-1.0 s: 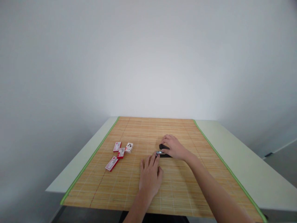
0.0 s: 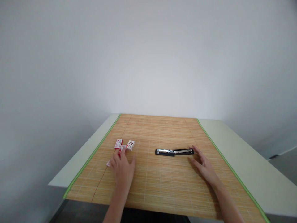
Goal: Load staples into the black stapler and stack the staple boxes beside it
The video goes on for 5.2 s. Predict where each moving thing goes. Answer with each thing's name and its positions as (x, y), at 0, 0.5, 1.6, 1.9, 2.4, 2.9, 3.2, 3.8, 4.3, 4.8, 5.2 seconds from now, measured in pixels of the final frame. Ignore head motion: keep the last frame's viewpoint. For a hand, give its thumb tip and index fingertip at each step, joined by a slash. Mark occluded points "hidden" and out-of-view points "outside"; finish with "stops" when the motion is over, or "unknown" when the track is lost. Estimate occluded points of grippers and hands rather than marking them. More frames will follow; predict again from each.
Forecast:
black stapler: (174, 152) (174, 152) (174, 152) (174, 152) (174, 152) (174, 152) (174, 152) (174, 152) (174, 152) (177, 160) (177, 161)
red and white sliding staple box: (123, 150) (136, 160) (169, 175) (171, 174) (163, 173) (166, 174) stops
strip of metal staples: hidden hidden hidden hidden hidden (169, 172) (173, 173) (170, 173) (170, 171) (165, 160) (164, 161)
left hand: (133, 156)/(128, 149) (135, 167)/(133, 161) (159, 181)/(157, 170) (159, 180)/(157, 170) (159, 181)/(157, 170) (159, 181)/(157, 170) (159, 181)/(158, 170) (165, 181)/(163, 171) (157, 157)/(155, 151) (161, 164)/(161, 157) (161, 167)/(161, 160)

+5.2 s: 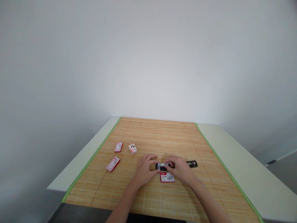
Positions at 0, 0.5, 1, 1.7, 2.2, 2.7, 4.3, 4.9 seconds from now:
black stapler: (176, 165) (176, 165) (176, 165) (176, 165) (166, 165) (173, 166) (169, 170) (169, 170)
red staple box with white label: (113, 164) (113, 164) (113, 164) (113, 164) (113, 164) (113, 164) hidden (123, 165)
left hand: (160, 171)/(161, 164) (160, 171)/(161, 164) (161, 171)/(161, 164) (160, 171)/(161, 164) (160, 170)/(161, 163) (170, 186)/(170, 173) (127, 167)/(127, 156) (123, 170)/(127, 157)
right hand: (167, 166)/(166, 166) (167, 166)/(165, 165) (168, 170)/(165, 168) (189, 164)/(187, 157) (165, 167)/(160, 162) (172, 163)/(170, 156) unknown

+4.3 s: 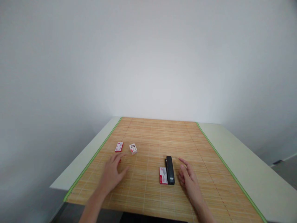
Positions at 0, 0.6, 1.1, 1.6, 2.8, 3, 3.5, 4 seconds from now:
red staple box with white label: hidden (124, 165) (163, 176) (164, 176) (166, 180) stops
red staple box with white label: (119, 147) (119, 147) (119, 147) (119, 147) (159, 168) (164, 174) stops
small white staple box with black picture: (133, 149) (133, 149) (133, 149) (133, 149) (133, 149) (133, 149) (133, 149) (141, 152)
left hand: (128, 167)/(128, 156) (124, 170)/(127, 157) (164, 187)/(166, 170) (167, 188)/(168, 169) (160, 178)/(161, 162) (167, 186)/(168, 166) (165, 180)/(162, 158) (141, 147)/(141, 148)

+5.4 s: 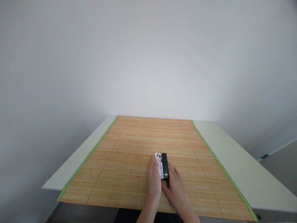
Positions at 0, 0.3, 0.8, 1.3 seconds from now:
black stapler: (165, 167) (165, 166) (197, 165) (201, 164)
red staple box with white label: (160, 170) (160, 170) (193, 167) (197, 166)
small white staple box with black picture: (158, 157) (159, 157) (187, 156) (191, 155)
left hand: (155, 162)/(156, 155) (156, 165)/(157, 158) (193, 166)/(191, 153) (196, 166)/(197, 154)
right hand: (163, 180)/(166, 162) (162, 180)/(166, 162) (194, 176)/(195, 161) (198, 175)/(198, 160)

